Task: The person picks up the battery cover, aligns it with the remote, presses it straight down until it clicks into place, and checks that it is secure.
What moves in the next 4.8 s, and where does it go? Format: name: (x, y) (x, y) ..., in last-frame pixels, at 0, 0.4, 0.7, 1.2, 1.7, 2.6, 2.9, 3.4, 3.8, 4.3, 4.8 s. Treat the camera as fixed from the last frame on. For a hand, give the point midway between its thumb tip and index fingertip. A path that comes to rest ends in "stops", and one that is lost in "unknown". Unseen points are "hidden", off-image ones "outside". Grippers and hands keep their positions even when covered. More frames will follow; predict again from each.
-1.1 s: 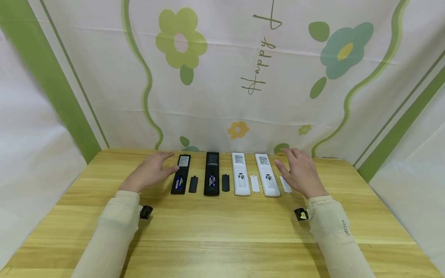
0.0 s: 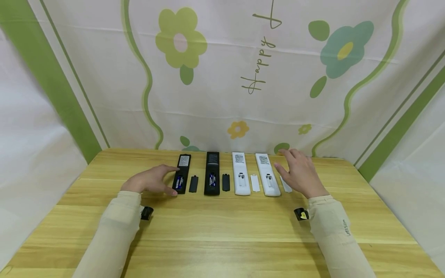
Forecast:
right hand: (278, 159) (276, 160) (275, 160) (269, 162) (259, 168) (236, 177) (225, 178) (202, 179) (190, 182) (184, 184) (186, 187)

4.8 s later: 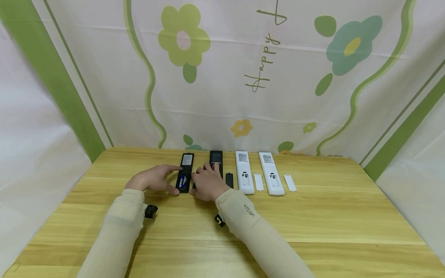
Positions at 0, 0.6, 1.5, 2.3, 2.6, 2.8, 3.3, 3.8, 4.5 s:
black battery cover: (195, 185) (196, 184) (195, 182) (189, 179) (185, 181) (184, 181) (183, 181) stops
right hand: (189, 186) (192, 189) (189, 180) (186, 172) (181, 171) (178, 171) (178, 172) (180, 174) (179, 178)

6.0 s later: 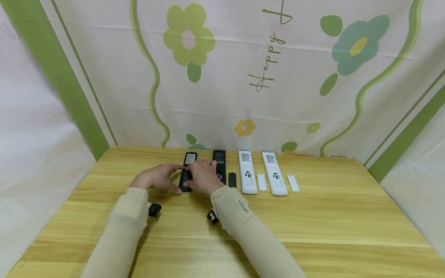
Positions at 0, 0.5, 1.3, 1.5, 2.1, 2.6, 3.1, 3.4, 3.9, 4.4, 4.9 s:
right hand: (183, 179) (183, 180) (184, 186) (184, 187) (189, 180) (207, 179) (225, 178) (232, 175) (236, 176) stops

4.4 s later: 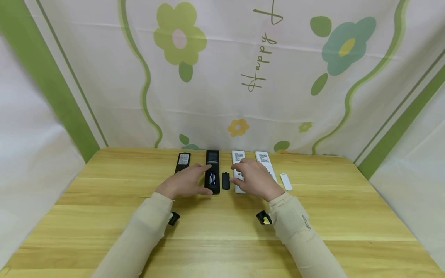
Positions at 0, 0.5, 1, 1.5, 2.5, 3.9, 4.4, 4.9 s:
right hand: (230, 176) (230, 177) (230, 179) (226, 180) (221, 182) (222, 177) (223, 175) (223, 171)

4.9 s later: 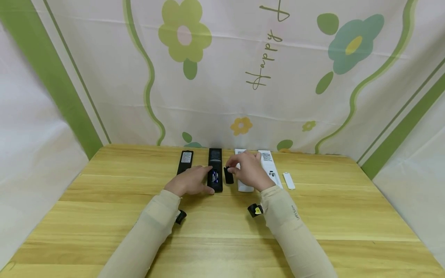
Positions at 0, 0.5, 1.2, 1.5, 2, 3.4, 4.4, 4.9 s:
black battery cover: (229, 175) (221, 171) (217, 176) stops
right hand: (226, 169) (222, 164) (218, 167) (217, 168) (215, 168) (213, 174) (213, 174) (215, 183)

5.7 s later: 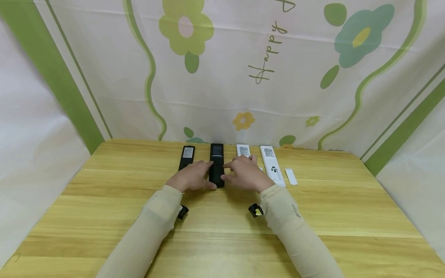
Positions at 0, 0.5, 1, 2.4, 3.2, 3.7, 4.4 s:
left hand: (214, 175) (217, 172) (240, 174) (246, 181) stops
right hand: (221, 174) (244, 171) (256, 168) (257, 177) (257, 177) (258, 176) (259, 172)

